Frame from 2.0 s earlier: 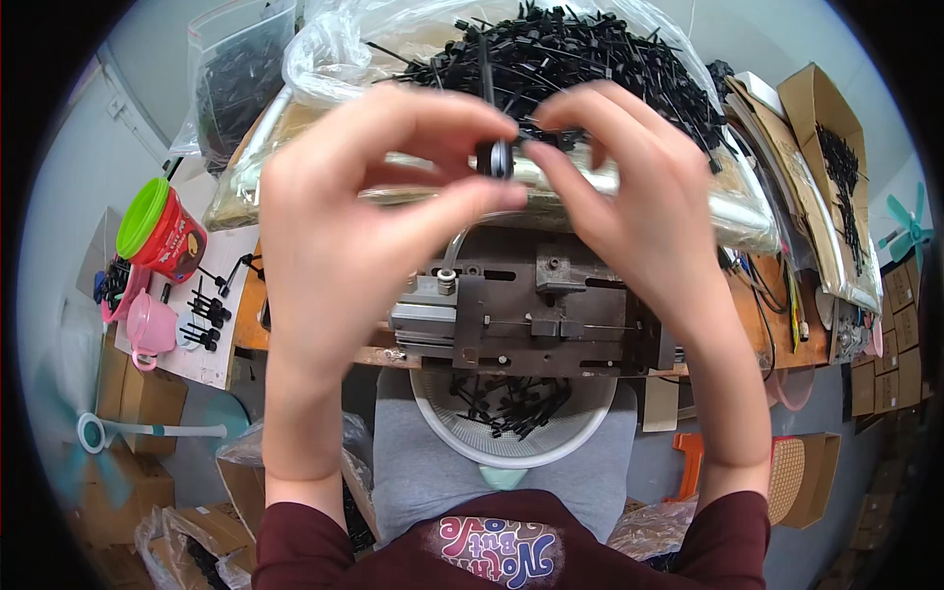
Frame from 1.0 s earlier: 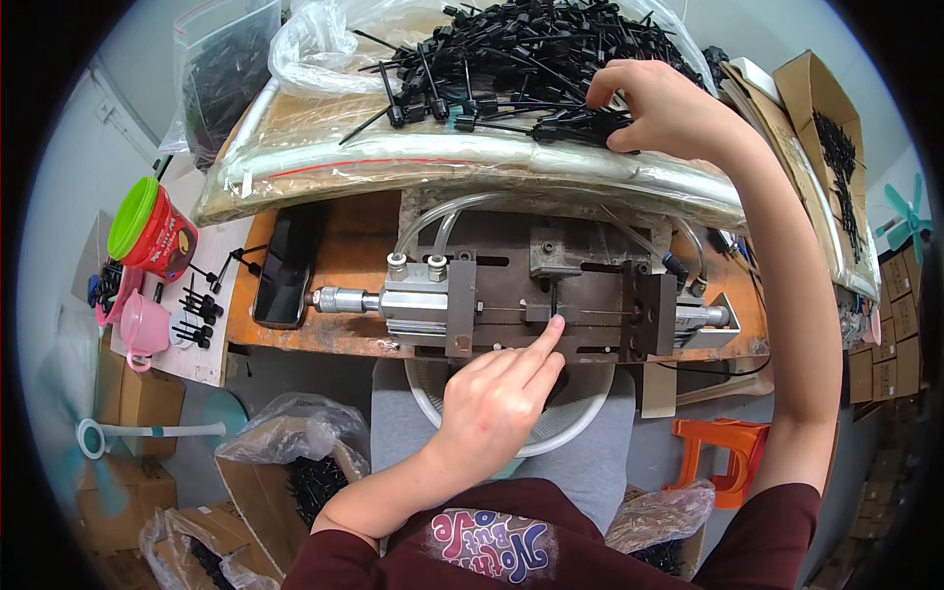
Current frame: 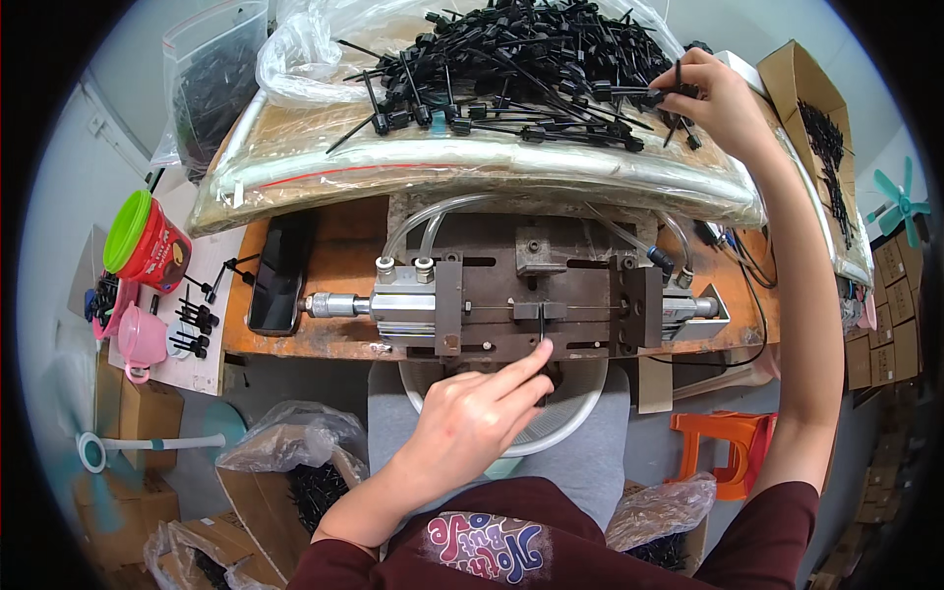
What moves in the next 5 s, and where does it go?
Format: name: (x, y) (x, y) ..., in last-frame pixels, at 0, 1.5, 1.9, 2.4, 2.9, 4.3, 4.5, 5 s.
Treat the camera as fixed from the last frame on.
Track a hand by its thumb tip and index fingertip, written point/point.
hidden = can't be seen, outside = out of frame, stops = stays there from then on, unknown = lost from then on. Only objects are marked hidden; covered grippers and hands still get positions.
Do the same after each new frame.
bunch of black mascara wands: (667, 97) (635, 363) (647, 354) (654, 340) (656, 356) (669, 367) (666, 367) (632, 380)
black plastic mascara wand: hidden (540, 298) (540, 341) hidden hidden hidden hidden hidden
black plastic mascara wand: hidden hidden (574, 380) (541, 312) (541, 323) hidden hidden hidden
black plastic mascara wand: hidden hidden hidden hidden hidden (569, 378) (568, 378) (580, 475)
left hand: (534, 415)/(537, 391) (530, 387)/(539, 356) (554, 451)/(568, 414) (537, 380)/(541, 359) (539, 379)/(548, 352) (535, 380)/(537, 356) (535, 383)/(539, 356) (566, 465)/(582, 437)
right hand: (665, 97)/(658, 82) (638, 338)/(632, 306) (646, 322)/(642, 286) (660, 333)/(654, 305) (653, 353)/(650, 322) (689, 361)/(681, 357) (689, 357)/(678, 359) (651, 352)/(639, 359)

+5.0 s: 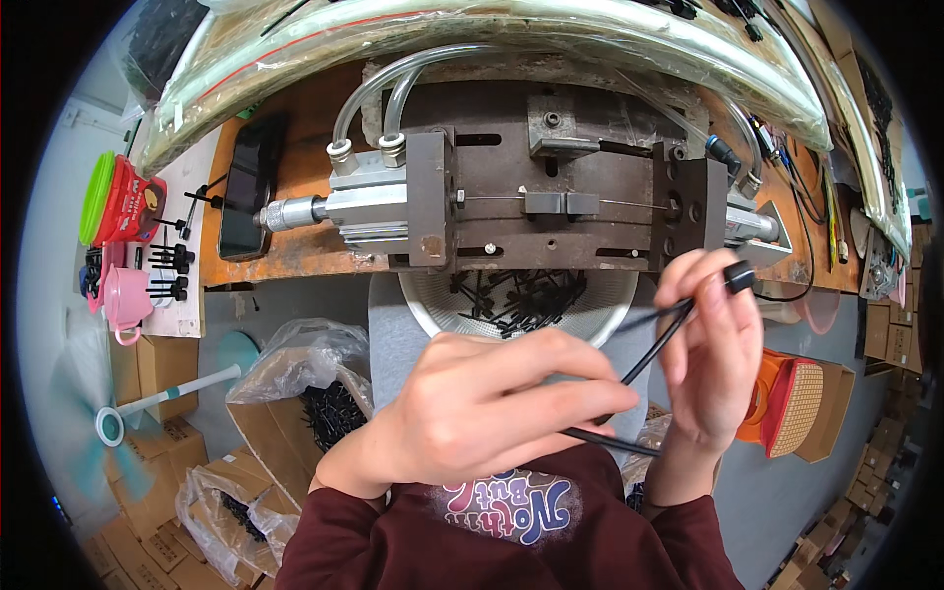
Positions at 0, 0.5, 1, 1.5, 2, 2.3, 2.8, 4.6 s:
bunch of black mascara wands: (684, 316) (763, 268) (647, 212) (564, 184) hidden hidden hidden hidden
black plastic mascara wand: (605, 440) (598, 273) (590, 314) (502, 277) (569, 371) (619, 471) hidden hidden
black plastic mascara wand: hidden (563, 191) (565, 228) hidden hidden hidden hidden hidden
left hand: (588, 421)/(613, 390) (568, 295)/(561, 265) (567, 349)/(561, 299) (493, 293)/(529, 340) (546, 366)/(559, 413) (594, 495)/(571, 495) unknown
right hand: (713, 281)/(695, 286) (820, 329)/(772, 224) (633, 300)/(648, 262) (586, 300)/(576, 267) (582, 286)/(562, 287) (858, 178)/(847, 172) (772, 350)/(750, 330) (634, 296)/(603, 310)

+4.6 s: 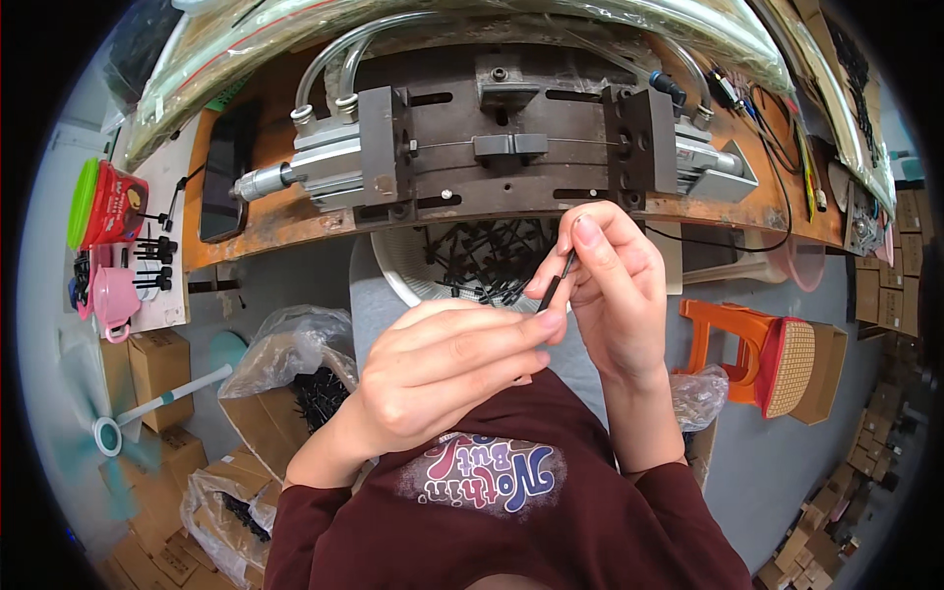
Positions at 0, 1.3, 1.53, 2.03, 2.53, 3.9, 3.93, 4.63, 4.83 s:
black plastic mascara wand: (550, 292) (467, 269) (449, 240) (485, 210) (515, 129) hidden hidden hidden hidden
left hand: (521, 381)/(541, 354) (476, 350)/(477, 315) (456, 317)/(460, 285) (484, 259)/(492, 219) (518, 233)/(521, 205) (501, 348)/(503, 326) (500, 346)/(502, 324) (548, 298)/(555, 218) (569, 295)/(580, 213)
right hand: (590, 220)/(561, 238) (529, 290)/(519, 276) (521, 316)/(521, 308) (527, 309)/(528, 286) outside outside outside outside outside

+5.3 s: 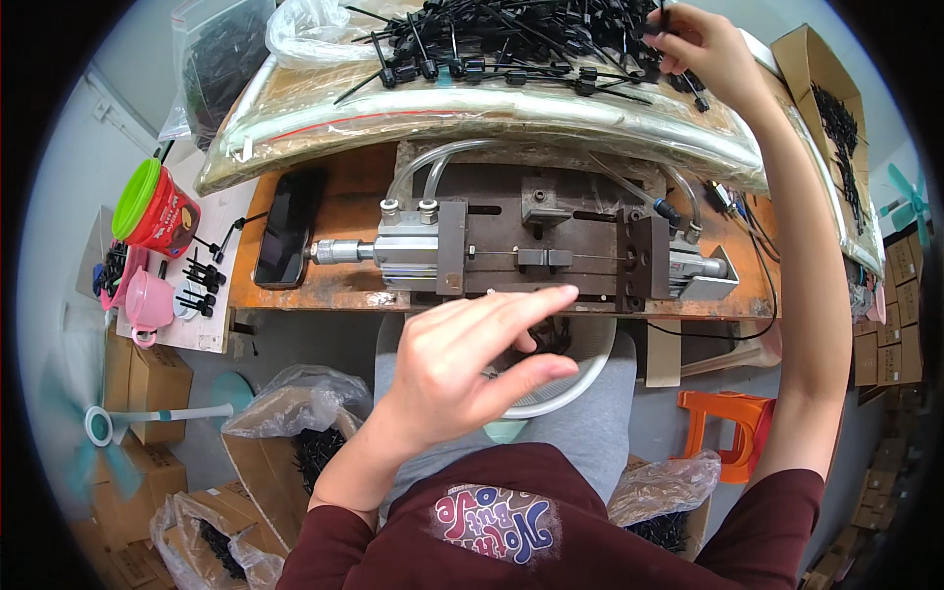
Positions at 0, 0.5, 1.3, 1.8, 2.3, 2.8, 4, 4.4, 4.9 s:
bunch of black mascara wands: (656, 41) (584, 326) (647, 334) (642, 314) (643, 328) (667, 304) hidden hidden hidden
black plastic mascara wand: hidden hidden (549, 249) (546, 273) hidden hidden hidden hidden hidden
bunch of black mascara wands: hidden hidden hidden hidden hidden hidden (506, 67) (518, 57) (567, 107)
left hand: (556, 369)/(560, 293) (550, 344)/(567, 302) (545, 336)/(552, 304) (542, 348)/(549, 320) (561, 362)/(574, 320) (541, 338)/(546, 314) (494, 73)/(496, 60) (507, 57)/(498, 47) (602, 76)/(589, 94)
right hand: (647, 37)/(654, 39) (569, 331)/(565, 336) (625, 319)/(631, 315) (631, 306)/(609, 302) (621, 319)/(621, 321) (770, 311)/(641, 271) (535, 325)/(545, 320) (538, 326)/(547, 308) (548, 327)/(581, 273)

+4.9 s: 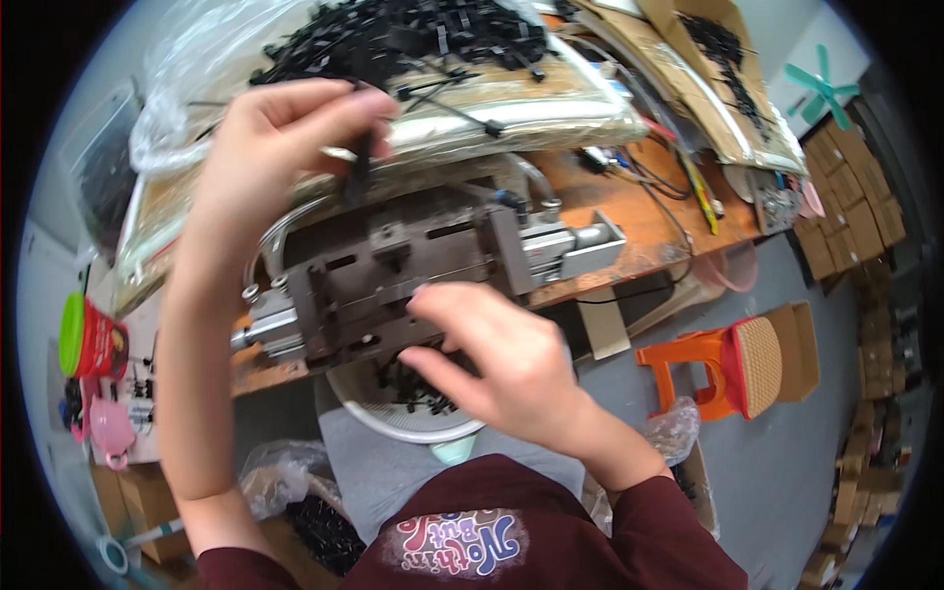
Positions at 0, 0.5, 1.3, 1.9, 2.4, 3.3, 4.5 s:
bunch of black mascara wands: (361, 147) (434, 298) (338, 323) (335, 327) (358, 331) (359, 342) (402, 322)
black plastic mascara wand: hidden hidden hidden hidden (427, 313) (387, 316) hidden
left hand: (379, 104)/(386, 122) (424, 333)/(426, 316) (343, 347)/(356, 329) (343, 339)/(359, 318) (355, 323)/(380, 307) (363, 348)/(390, 349) (422, 370)/(410, 344)
right hand: (417, 358)/(421, 301) (434, 401)/(440, 337) (443, 355)/(427, 334) (430, 354)/(415, 325) (451, 367)/(446, 336) (426, 399)/(407, 352) (456, 356)/(452, 328)

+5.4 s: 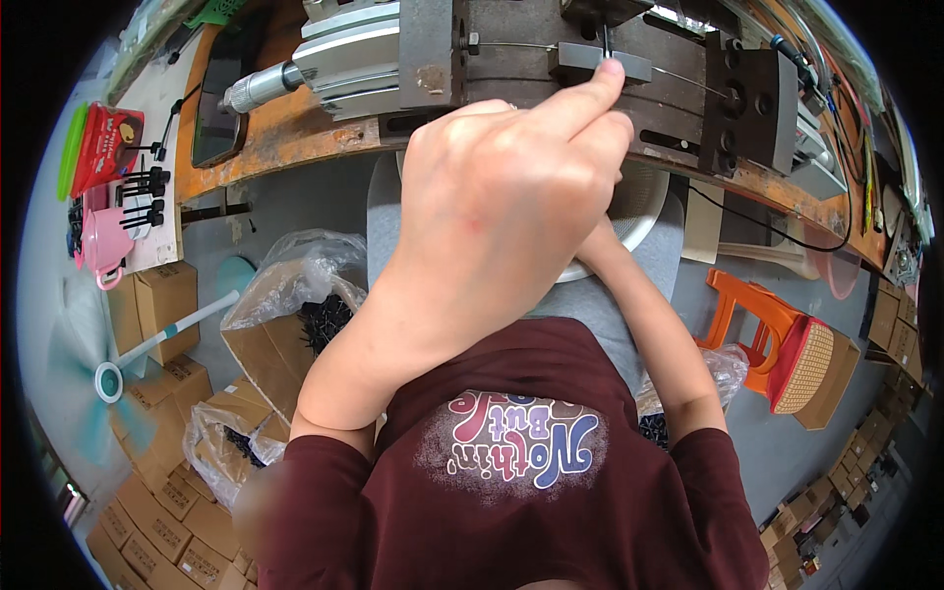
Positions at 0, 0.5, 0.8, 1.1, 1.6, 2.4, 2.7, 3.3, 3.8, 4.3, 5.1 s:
black plastic mascara wand: hidden (568, 283) (562, 302) hidden hidden hidden hidden hidden hidden hidden hidden
bunch of black mascara wands: hidden hidden hidden hidden (465, 253) (467, 252) (492, 280) (476, 254) (434, 255) (489, 292) (495, 432)
black plastic mascara wand: hidden hidden hidden hidden hidden (535, 213) (535, 263) hidden hidden hidden hidden
black plastic mascara wand: hidden hidden hidden hidden hidden hidden hidden hidden hidden (542, 273) (593, 301)
left hand: (596, 171)/(603, 140) (538, 246)/(545, 241) (547, 246)/(568, 250) (470, 224)/(493, 233) (494, 248)/(490, 253) (487, 243)/(477, 211) (506, 277)/(510, 262) (481, 260)/(484, 256) (490, 265)/(483, 253) (530, 303)/(522, 285) (547, 387)/(551, 363)
right hand: (554, 225)/(552, 211) (586, 335)/(584, 315) (577, 350)/(574, 336) (583, 256)/(590, 232) (539, 197)/(550, 190) (539, 221)/(548, 217) (551, 272)/(556, 258) (580, 214)/(582, 202) (556, 200)/(560, 199) (565, 251)/(553, 256) (630, 257)/(594, 267)

